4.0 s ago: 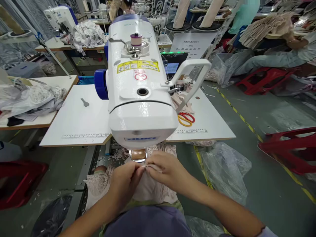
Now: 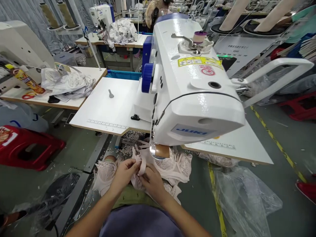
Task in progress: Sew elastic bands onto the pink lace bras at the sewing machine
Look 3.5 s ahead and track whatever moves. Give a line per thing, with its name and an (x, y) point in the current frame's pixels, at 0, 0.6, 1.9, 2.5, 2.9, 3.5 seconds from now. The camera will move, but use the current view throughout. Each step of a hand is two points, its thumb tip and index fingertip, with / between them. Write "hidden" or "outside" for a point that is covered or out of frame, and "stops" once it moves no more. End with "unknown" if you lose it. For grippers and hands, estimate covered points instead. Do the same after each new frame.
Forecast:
pink lace bra: (141, 172) (152, 179) (149, 177) (148, 179) (149, 178) (160, 183)
red and yellow scissors: (218, 126) (218, 126) (162, 179) (160, 180) (165, 180) (217, 128)
left hand: (139, 162)/(141, 167) (148, 163)/(147, 171) (149, 164)/(152, 173) (147, 161)/(147, 170) (145, 159)/(146, 169) (141, 158)/(146, 159)
right hand: (141, 173)/(139, 173) (149, 170)/(143, 168) (163, 186)/(161, 172) (161, 189)/(159, 174) (168, 186)/(164, 175) (200, 143)/(198, 138)

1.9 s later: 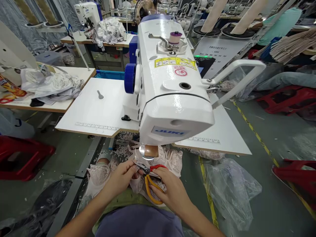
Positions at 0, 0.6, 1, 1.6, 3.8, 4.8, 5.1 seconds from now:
pink lace bra: (138, 179) (137, 180) (138, 180) (150, 184) (166, 166) (168, 162) (165, 164)
red and yellow scissors: (151, 179) (149, 181) (155, 180) (200, 125) stops
left hand: (138, 165)/(141, 174) (136, 163)/(137, 172) (134, 160)/(135, 171) (131, 160)/(136, 160) (143, 155)/(144, 151) (151, 159)/(153, 155) (146, 158)/(148, 154)
right hand: (154, 186)/(150, 172) (151, 189)/(149, 175) (158, 185)/(154, 175) (187, 140)/(185, 136) (155, 133)/(153, 134) (162, 134)/(163, 136) (161, 136)/(160, 137)

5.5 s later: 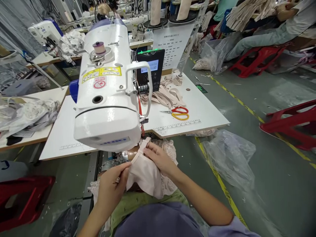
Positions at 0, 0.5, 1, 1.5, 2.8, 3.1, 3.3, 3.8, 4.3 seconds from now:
pink lace bra: (149, 174) (139, 188) (140, 191) (145, 196) (152, 187) (151, 189) (150, 191) (148, 196) (138, 211)
pink elastic strap: hidden hidden hidden hidden hidden hidden (172, 96) (170, 116) (148, 169)
left hand: (126, 169)/(130, 165) (133, 179)/(133, 180) (132, 186)/(136, 188) (126, 190)/(131, 197) (149, 180)/(148, 184) unknown
right hand: (143, 148)/(141, 151) (147, 198)/(140, 198) (153, 178)/(152, 168) (166, 177)/(170, 174) (183, 96)/(184, 96) (176, 92)/(178, 91) (174, 93)/(175, 92) (169, 111)/(168, 120) (146, 160)/(147, 161)

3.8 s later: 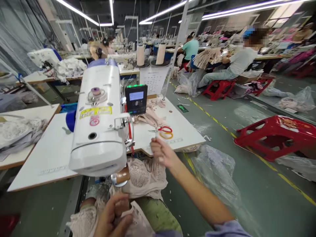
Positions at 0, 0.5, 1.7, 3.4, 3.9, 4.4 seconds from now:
pink lace bra: (137, 223) outside (136, 218) (126, 208) (127, 208) (131, 195)
pink elastic strap: (157, 137) (137, 192) (129, 193) hidden hidden hidden
left hand: (128, 212)/(125, 197) (135, 209)/(133, 216) (129, 207)/(131, 205) (123, 182)/(125, 192) (122, 182)/(126, 185) (117, 185)/(119, 181)
right hand: (155, 133)/(155, 141) (136, 182)/(136, 183) (130, 193)/(127, 195) unknown

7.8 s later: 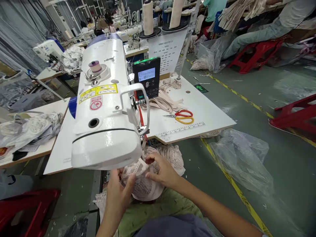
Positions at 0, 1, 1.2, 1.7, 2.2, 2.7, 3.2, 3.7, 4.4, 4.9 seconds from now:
pink lace bra: (146, 183) (148, 213) (148, 207) (160, 201) (139, 207) (137, 207) (122, 203) (120, 204) (128, 202) (127, 198)
pink elastic strap: (137, 169) (85, 188) (76, 192) (99, 210) (110, 206) (122, 202) (134, 197) (167, 182) (135, 194) (138, 195)
left hand: (132, 171)/(125, 164) (64, 174)/(59, 181) (55, 184)/(53, 187) (79, 185)/(78, 189) (136, 206)/(132, 211) (139, 212)/(153, 214) (131, 200)/(135, 214) (106, 196)/(111, 198) (133, 197)/(134, 186) (138, 203)/(140, 195)
right hand: (146, 175)/(145, 161) (167, 204)/(167, 210) (171, 191)/(170, 191) (176, 186)/(180, 183) (136, 208)/(136, 206) (145, 186)/(148, 185) (138, 204)/(138, 196) (193, 166)/(201, 167) (138, 196)/(134, 196) (142, 200)/(142, 205)

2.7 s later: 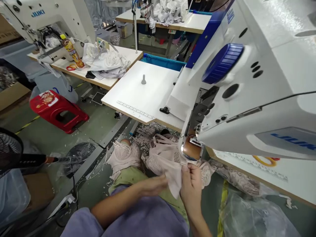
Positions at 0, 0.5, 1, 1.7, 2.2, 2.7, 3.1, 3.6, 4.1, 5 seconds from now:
pink lace bra: (165, 171) (159, 159) (159, 159) (169, 164) (169, 160) (171, 159) (177, 160) (180, 162) (181, 162) (183, 148)
pink elastic strap: (158, 159) (172, 165) (233, 184) (178, 164) (180, 167) (181, 168) (192, 174) (196, 176) (198, 173) (197, 151)
left hand: (174, 177)/(178, 187) (171, 164)/(166, 175) (154, 145)/(151, 149) (177, 165)/(177, 158) (181, 172)/(181, 168) (182, 169)/(181, 166) (189, 173)/(189, 170) (193, 174)/(183, 176) (197, 170)/(185, 171) (174, 161)/(188, 151)
right hand: (184, 165)/(182, 166) (173, 171)/(174, 166) (290, 201)/(302, 211) (180, 167)/(177, 165) (180, 173)/(179, 175) (184, 172)/(180, 172) (193, 179)/(196, 176) (191, 177)/(190, 177) (193, 172)/(190, 174) (209, 151)/(217, 158)

